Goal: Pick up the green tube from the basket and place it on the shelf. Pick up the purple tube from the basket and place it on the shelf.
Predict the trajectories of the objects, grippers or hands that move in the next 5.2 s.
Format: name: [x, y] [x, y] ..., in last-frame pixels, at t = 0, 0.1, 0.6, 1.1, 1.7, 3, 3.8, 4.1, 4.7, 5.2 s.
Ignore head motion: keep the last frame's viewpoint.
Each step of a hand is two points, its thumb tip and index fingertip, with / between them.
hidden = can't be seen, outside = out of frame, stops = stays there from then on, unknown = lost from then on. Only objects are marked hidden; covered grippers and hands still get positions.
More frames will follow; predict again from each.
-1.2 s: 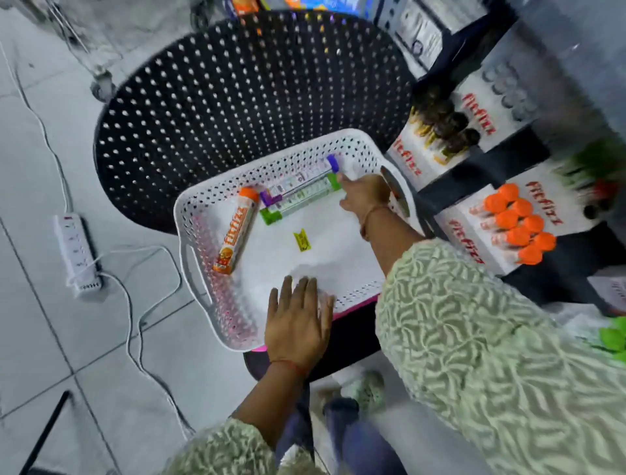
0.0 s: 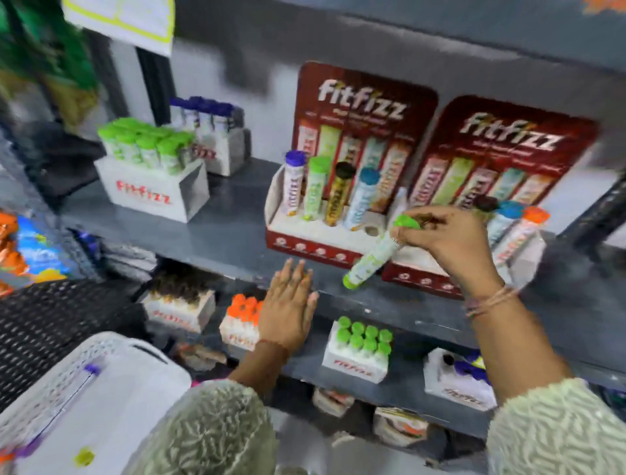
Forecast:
green-capped fitfizz tube: [379, 253] [415, 246] [474, 215] [461, 214] [454, 223] hidden hidden [447, 223] stops
purple-capped fitfizz tube: [60, 409] [60, 409] [60, 409] [60, 409] [60, 409] [60, 409] [177, 332] [369, 269] [442, 212] [441, 217]
left hand: [314, 285]/[305, 275] [350, 288]/[340, 278] [384, 292]/[365, 283] [385, 295]/[362, 284] [392, 303]/[367, 276] outside [159, 394]/[131, 383] [324, 291]/[303, 267] [371, 292]/[347, 281] [372, 295]/[348, 280]
right hand: [388, 232]/[395, 219] [428, 222]/[435, 210] [485, 191]/[462, 175] [454, 187]/[455, 172] [446, 205]/[447, 190] [92, 387]/[83, 381] [195, 327]/[197, 311] [360, 237]/[375, 237] [443, 193]/[433, 170] [435, 193]/[432, 182]

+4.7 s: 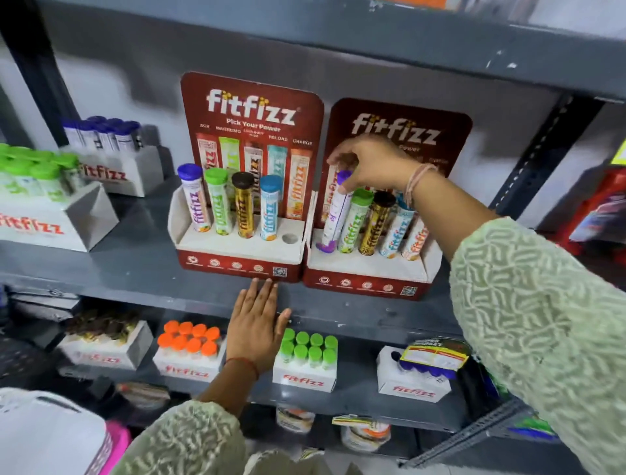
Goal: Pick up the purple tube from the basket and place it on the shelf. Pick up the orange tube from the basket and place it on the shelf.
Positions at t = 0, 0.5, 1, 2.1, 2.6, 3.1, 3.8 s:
purple-capped fitfizz tube: [336, 212] [336, 217] [335, 213] hidden hidden [322, 217] [322, 217]
orange-capped fitfizz tube: outside outside outside outside outside [95, 330] [287, 199]
left hand: [287, 301]/[270, 292] [289, 304]/[271, 291] [289, 305]/[272, 290] outside outside [53, 409]/[36, 408] [237, 301]/[222, 294]
right hand: [340, 193]/[329, 172] [332, 193]/[329, 183] [340, 195]/[339, 177] outside outside [82, 310]/[98, 285] [280, 181]/[292, 159]

